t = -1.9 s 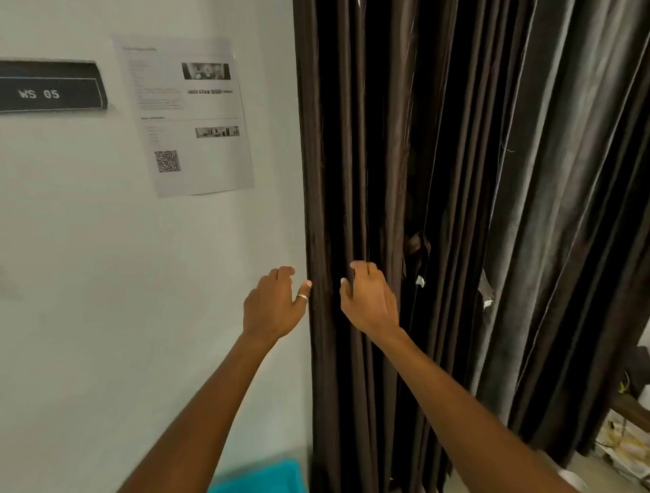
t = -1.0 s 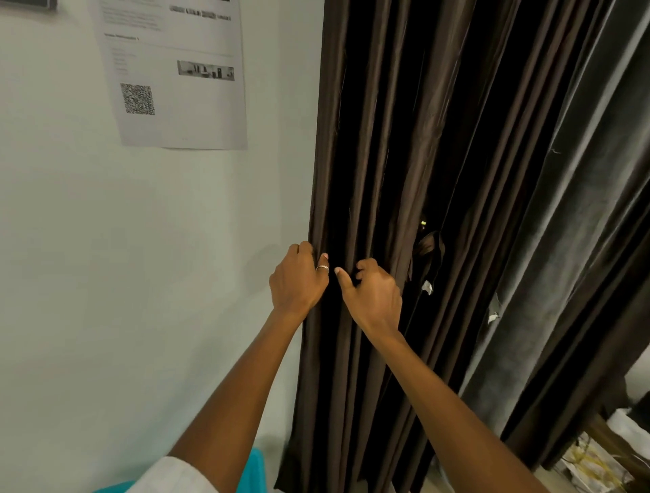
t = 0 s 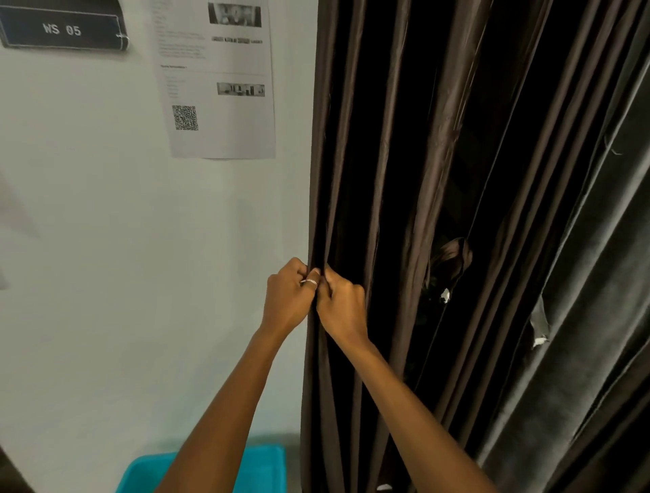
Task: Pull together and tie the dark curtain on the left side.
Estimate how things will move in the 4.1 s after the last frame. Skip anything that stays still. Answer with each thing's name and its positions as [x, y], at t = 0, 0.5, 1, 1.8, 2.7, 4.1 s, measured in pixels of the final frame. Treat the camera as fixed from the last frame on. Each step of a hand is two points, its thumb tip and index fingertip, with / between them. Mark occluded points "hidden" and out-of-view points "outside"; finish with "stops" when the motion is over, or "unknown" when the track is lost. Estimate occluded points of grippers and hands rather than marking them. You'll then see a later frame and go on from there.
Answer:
left hand: [314, 269]/[308, 283] [333, 256]/[327, 266] [308, 254]/[308, 280] [327, 258]/[332, 279] [329, 254]/[337, 279] [342, 254]/[354, 280]
right hand: [321, 279]/[319, 265] [319, 290]/[318, 295] [357, 268]/[373, 249] [325, 278]/[328, 264] [344, 274]/[349, 254] [342, 279]/[345, 254]

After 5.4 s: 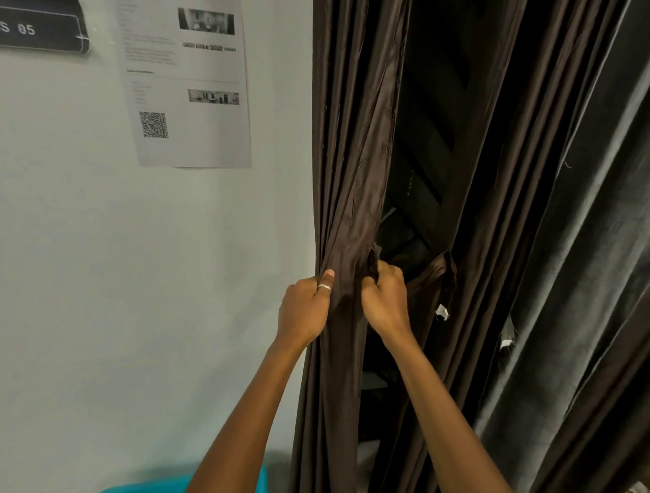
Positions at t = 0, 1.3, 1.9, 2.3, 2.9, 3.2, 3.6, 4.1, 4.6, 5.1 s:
dark brown curtain: [345, 246] [353, 240] [357, 243] [360, 247] [361, 241] [357, 242] [361, 243] [358, 242] stops
left hand: [327, 270]/[324, 303] [306, 261]/[317, 270] [308, 251]/[310, 267] [348, 274]/[354, 272] [374, 254]/[356, 279] [357, 245]/[342, 275] [359, 247]/[355, 271] [359, 262]/[350, 289] [359, 255]/[356, 278] [355, 247]/[358, 257]
right hand: [368, 278]/[367, 266] [359, 275]/[347, 277] [365, 261]/[361, 262] [361, 269]/[372, 272] [353, 282]/[372, 278] [364, 261]/[360, 271] [377, 269]/[366, 260] [368, 265]/[358, 257] [352, 291]/[370, 250] [353, 302]/[344, 285]

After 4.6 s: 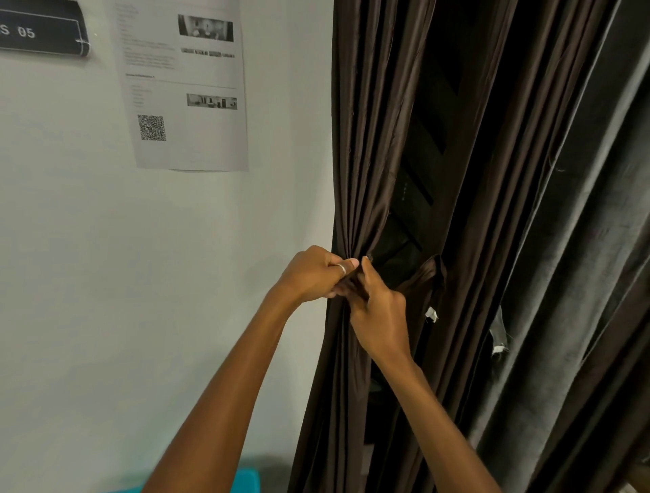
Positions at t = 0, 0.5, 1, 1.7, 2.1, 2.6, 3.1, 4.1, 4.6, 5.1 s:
left hand: [355, 258]/[351, 281] [350, 250]/[353, 260] [350, 254]/[357, 270] [353, 277]/[350, 257] [349, 265]/[349, 250] [349, 262]/[348, 250] [343, 256]/[345, 253] [326, 266]/[326, 257] [316, 264]/[317, 256] [327, 263]/[325, 255]
right hand: [347, 293]/[365, 253] [349, 304]/[340, 288] [371, 257]/[363, 247] [362, 257]/[370, 256] [360, 266]/[350, 264] [342, 295]/[346, 273] [345, 276]/[347, 266] [364, 272]/[364, 271] [379, 272]/[378, 273] [378, 277]/[379, 272]

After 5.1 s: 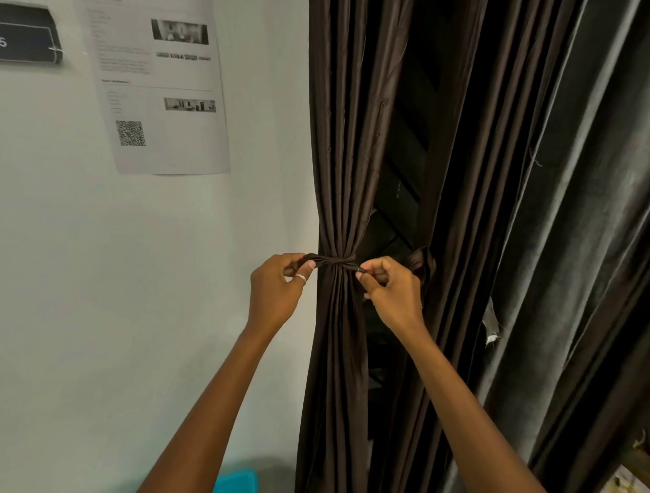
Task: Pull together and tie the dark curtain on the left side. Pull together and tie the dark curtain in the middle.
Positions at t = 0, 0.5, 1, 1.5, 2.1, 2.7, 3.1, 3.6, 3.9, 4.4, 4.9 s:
dark brown curtain: [459, 252] [459, 252] [459, 252] [459, 252] [463, 249] [461, 250] [469, 245] [471, 237] [476, 235] [469, 238] [475, 237]
left hand: [309, 261]/[307, 254] [330, 287]/[315, 282] [380, 302]/[381, 301] [434, 272]/[426, 276] [420, 267]/[413, 262] [400, 270]/[394, 254] [412, 270]/[413, 252] [432, 257]/[421, 256] [436, 247]/[431, 266] [425, 253]/[420, 270] [432, 253]/[429, 277]
right hand: [361, 273]/[361, 268] [403, 292]/[401, 286] [443, 303]/[440, 299] [462, 274]/[467, 268] [462, 263]/[469, 256] [448, 254]/[462, 245] [434, 261]/[427, 244] [422, 274]/[414, 254] [428, 267]/[421, 253] [465, 249]/[479, 241] [433, 265]/[429, 251]

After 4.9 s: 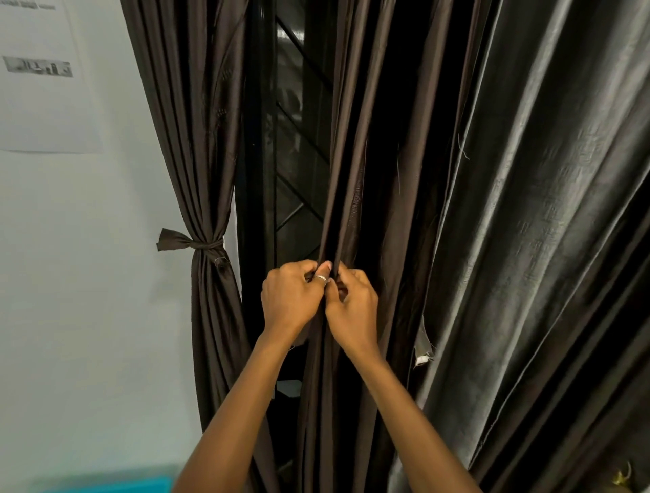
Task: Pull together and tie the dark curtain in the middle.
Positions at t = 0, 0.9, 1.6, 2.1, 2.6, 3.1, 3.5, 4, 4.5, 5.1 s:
dark brown curtain: [371, 246] [363, 243] [364, 243] [368, 242] [365, 246] [367, 244] [353, 244] [357, 246] stops
left hand: [327, 262]/[313, 292] [326, 252]/[312, 284] [329, 255]/[311, 287] [340, 255]/[320, 291] [328, 256]/[312, 286] [334, 257]/[316, 287] [339, 261]/[332, 292] [354, 314]/[342, 268] [368, 310]/[341, 256] [328, 261]/[320, 253]
right hand: [329, 276]/[328, 259] [350, 282]/[355, 255] [343, 272]/[347, 259] [335, 281]/[328, 273] [393, 275]/[409, 259] [385, 260]/[406, 241] [344, 273]/[339, 255] [351, 261]/[349, 268] [352, 266]/[342, 259] [356, 263]/[357, 272]

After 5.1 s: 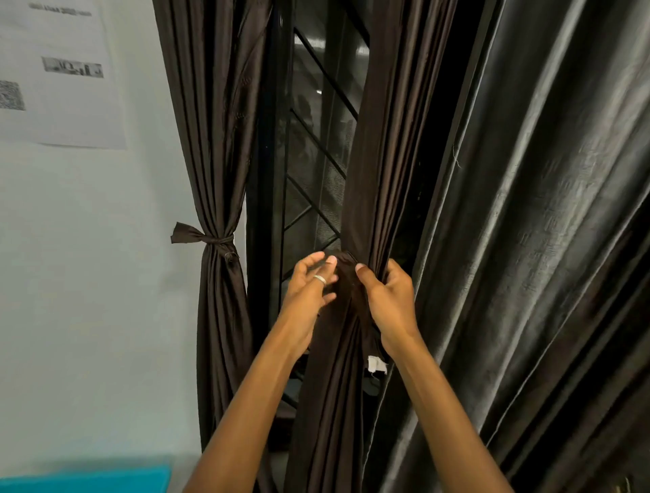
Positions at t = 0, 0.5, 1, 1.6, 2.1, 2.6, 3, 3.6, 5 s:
dark brown curtain: [365, 244] [367, 245] [363, 248] [347, 246] [348, 241] [352, 241] [358, 240] [349, 246] [342, 247]
left hand: [333, 260]/[326, 252] [330, 243]/[315, 241] [343, 260]/[345, 262] [344, 254]/[325, 255] [326, 268]/[332, 261] [329, 260]/[333, 249] [340, 256]/[325, 265] [337, 265]/[325, 274] [327, 286]/[337, 270]
right hand: [359, 263]/[360, 271] [361, 265]/[361, 264] [355, 264]/[355, 269] [330, 315]/[317, 279] [378, 253]/[360, 248] [367, 262]/[356, 259] [384, 250]/[377, 251] [359, 275]/[355, 268] [348, 270]/[343, 261]

